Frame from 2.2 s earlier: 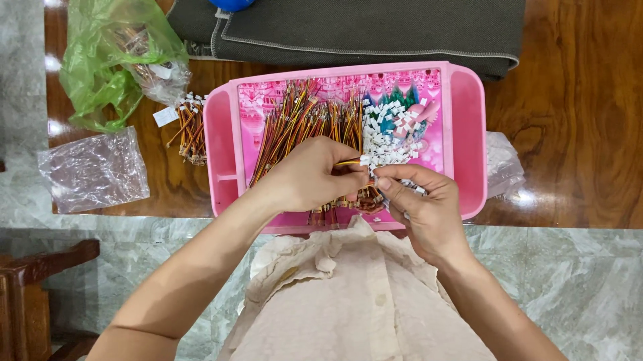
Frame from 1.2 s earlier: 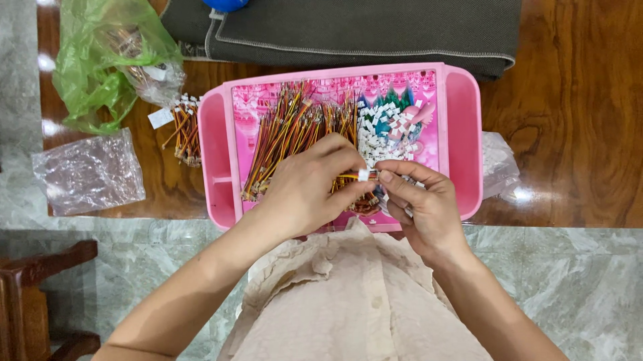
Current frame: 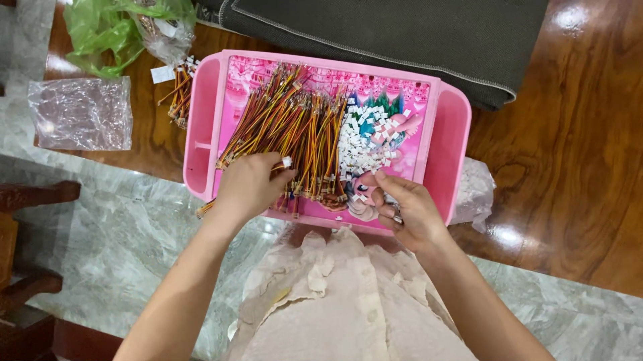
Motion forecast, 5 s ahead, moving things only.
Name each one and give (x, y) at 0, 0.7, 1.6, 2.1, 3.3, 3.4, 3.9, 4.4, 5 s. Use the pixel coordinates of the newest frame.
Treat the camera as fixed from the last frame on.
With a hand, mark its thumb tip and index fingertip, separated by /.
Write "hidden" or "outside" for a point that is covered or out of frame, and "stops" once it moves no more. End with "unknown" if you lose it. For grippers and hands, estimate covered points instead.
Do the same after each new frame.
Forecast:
bunch of wires with white connectors: (273, 169) (291, 191) (280, 155) (284, 148) (287, 157) (288, 160) (290, 166) (292, 157) (293, 175)
handful of small white connectors: (394, 209) (342, 202) (351, 195) (357, 191) (365, 213) (363, 213) (356, 209) (361, 189) (360, 199)
orange, red and yellow wire set: hidden hidden (337, 149) (319, 150) (297, 207) (296, 205) (314, 183) (314, 184) (327, 188)
left hand: (294, 176)/(281, 176) (310, 197)/(312, 183) (305, 160)/(314, 159) (320, 158)/(319, 162) (330, 173)/(332, 171) (330, 176)/(331, 177) (332, 173)/(334, 175) (328, 169)/(330, 166) (330, 194)/(332, 190)
right hand: (381, 168)/(369, 180) (318, 173)/(315, 191) (334, 192)/(332, 193) (328, 190)/(325, 186) (350, 157)/(341, 161) (347, 156)/(338, 159) (344, 152)/(341, 154) (359, 162)/(345, 147) (354, 160)/(343, 163)

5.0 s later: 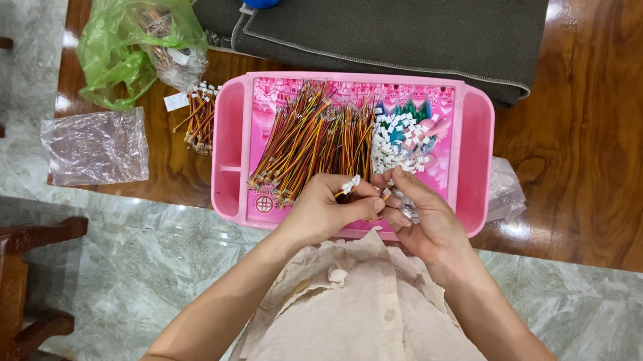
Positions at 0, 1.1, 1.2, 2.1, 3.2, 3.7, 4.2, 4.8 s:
bunch of wires with white connectors: (343, 191) (352, 203) (349, 203) (354, 194) (364, 181) (363, 173) (367, 172) (369, 191)
handful of small white connectors: (407, 209) (418, 220) (414, 223) (424, 219) (424, 203) (434, 197) (435, 199) (426, 206)
orange, red and yellow wire set: (380, 201) (386, 214) (384, 214) (345, 226) (374, 204) (375, 199) (370, 202) (368, 192)
left hand: (384, 206)/(385, 203) (383, 219)/(387, 213) (384, 217)/(386, 213) (375, 228)/(380, 226) (378, 202)/(376, 199) (388, 187)/(388, 186) (387, 190)/(389, 185) (392, 197)/(388, 178)
right hand: (397, 170)/(385, 173) (395, 196)/(384, 188) (391, 201)/(381, 192) (396, 214)/(389, 202) (392, 197)/(389, 188) (402, 185)/(399, 177) stops

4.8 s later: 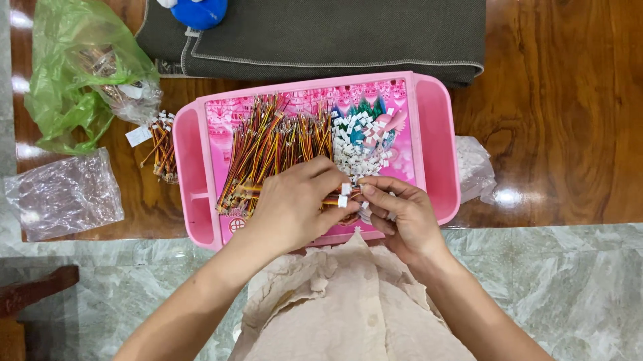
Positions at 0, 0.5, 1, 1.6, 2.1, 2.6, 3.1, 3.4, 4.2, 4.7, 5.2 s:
bunch of wires with white connectors: (328, 200) (338, 213) (335, 220) (312, 194) (323, 223) (323, 221) (283, 174) (303, 200) (291, 195) (303, 195) (282, 167)
handful of small white connectors: (390, 204) (386, 213) (379, 217) (379, 213) (380, 214) (379, 214) (382, 200) (380, 207) (371, 233) hidden hidden
orange, red and yellow wire set: (330, 200) (346, 195) (342, 205) (335, 191) (341, 194) (338, 194) hidden hidden hidden hidden hidden
orange, red and yellow wire set: hidden hidden hidden hidden hidden hidden hidden hidden (321, 177) (332, 164) (315, 202)
left hand: (350, 203)/(345, 184) (332, 190)/(341, 189) (329, 196)/(344, 194) (329, 192)/(338, 182) (334, 197)/(340, 192) (334, 195)/(336, 192) (297, 171)/(305, 161) (307, 204)/(308, 197) (317, 190)/(331, 192) (343, 200)/(339, 196) (328, 163)/(330, 167)
right hand: (365, 189)/(361, 183) (360, 188)/(356, 182) (353, 191)/(349, 185) (354, 189)/(349, 182) (355, 187)/(351, 182) (351, 191)/(348, 185) (370, 168)/(358, 175) (364, 176)/(354, 186) (337, 210)/(341, 224) (339, 209)/(336, 212) (349, 203)/(339, 197)

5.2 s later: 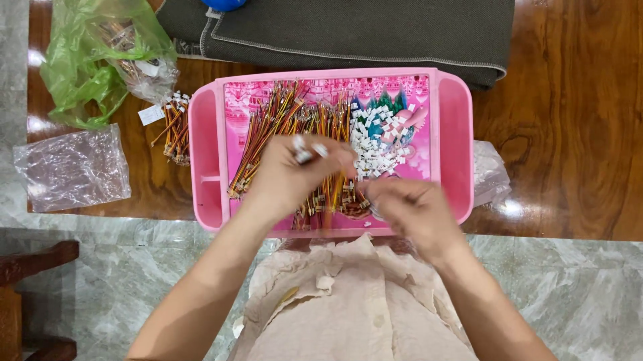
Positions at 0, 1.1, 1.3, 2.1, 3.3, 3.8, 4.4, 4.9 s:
bunch of wires with white connectors: (304, 154) (329, 196) (328, 193) (327, 196) (321, 190) (330, 199) (330, 195) (331, 193)
handful of small white connectors: hidden (395, 207) (386, 209) (397, 217) (395, 201) (402, 203) (409, 210) (408, 207)
orange, red and yellow wire set: (336, 193) (359, 211) (337, 219) (355, 209) (336, 225) (327, 230) (314, 231) (319, 223)
left hand: (352, 154)/(353, 158) (367, 202)/(372, 200) (368, 201)/(373, 197) (366, 204)/(369, 201) (366, 208)/(367, 206) (367, 220)/(368, 211) (359, 224)/(358, 218) (354, 221)/(354, 220)
right hand: (368, 197)/(357, 190) (376, 176)/(367, 170) (369, 181)/(365, 178) (369, 198)/(360, 181) (373, 201)/(366, 192) (371, 199)/(364, 194) (376, 208)/(366, 196) (373, 208)/(364, 196)

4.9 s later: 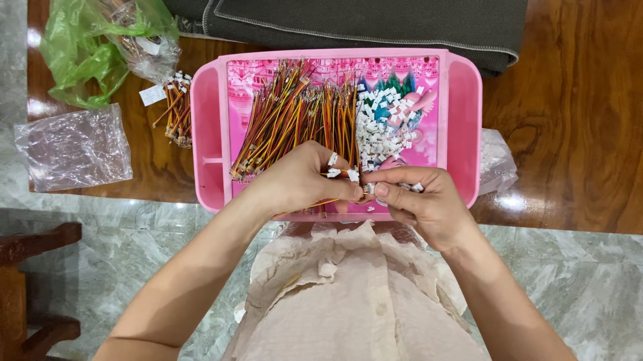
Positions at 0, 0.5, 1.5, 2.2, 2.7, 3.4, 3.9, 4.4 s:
bunch of wires with white connectors: (335, 171) (338, 173) (332, 172) (333, 178) (323, 166) (289, 125) (327, 159) (325, 163)
handful of small white connectors: (412, 188) (408, 185) (394, 186) (394, 188) (382, 194) (384, 217) (416, 174) (406, 191)
orange, red and yellow wire set: (321, 203) (352, 193) (349, 186) hidden hidden hidden hidden hidden
orange, red and yellow wire set: hidden hidden hidden hidden (325, 151) (336, 176) (329, 207) (326, 199)
left hand: (357, 200)/(357, 199) (354, 195)/(351, 192) (346, 183)/(351, 187) (336, 188)/(324, 179) (346, 181)/(339, 177) (329, 123)/(337, 128) (372, 174)/(369, 176) (364, 176)/(364, 172)
right hand: (376, 189)/(368, 177) (373, 188)/(368, 177) (361, 183)/(358, 173) (367, 175)/(362, 186) (347, 192)/(340, 191) (349, 215)/(341, 218) (379, 152)/(369, 158) (390, 177)/(379, 163)

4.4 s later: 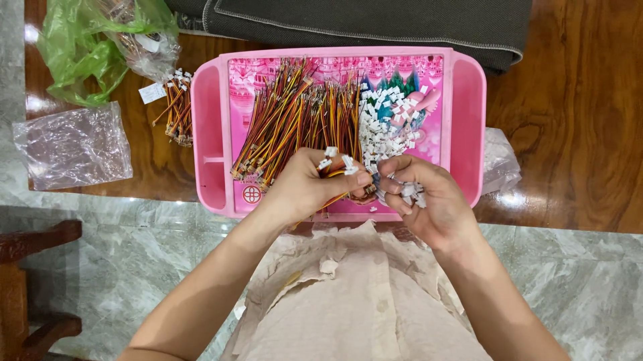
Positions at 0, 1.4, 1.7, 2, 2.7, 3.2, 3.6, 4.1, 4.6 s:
bunch of wires with white connectors: (331, 165) (345, 173) (347, 171) (350, 176) (347, 172) (344, 176) (338, 177) (341, 177) (335, 168)
handful of small white connectors: (412, 194) (422, 185) (422, 187) (419, 188) (413, 191) (409, 187) (410, 189) (409, 190) (413, 185)
orange, red and yellow wire set: (332, 202) (332, 206) (328, 204) (362, 197) (360, 192) (359, 187) (353, 185) (354, 182) hidden
left hand: (370, 178)/(370, 175) (367, 199)/(360, 201) (362, 201)/(362, 199) (362, 203)/(359, 198) (360, 193)/(362, 195) (354, 192)/(356, 188) (354, 191)/(359, 190) (355, 192)/(354, 189) (340, 173)/(349, 177)
right hand: (396, 178)/(384, 165) (382, 187)/(377, 176) (381, 192)/(377, 182) (380, 191)/(378, 181) (376, 187)/(377, 178) (373, 185)/(372, 177) (376, 187)/(373, 178) (372, 185)/(370, 176) (377, 168)/(370, 167)

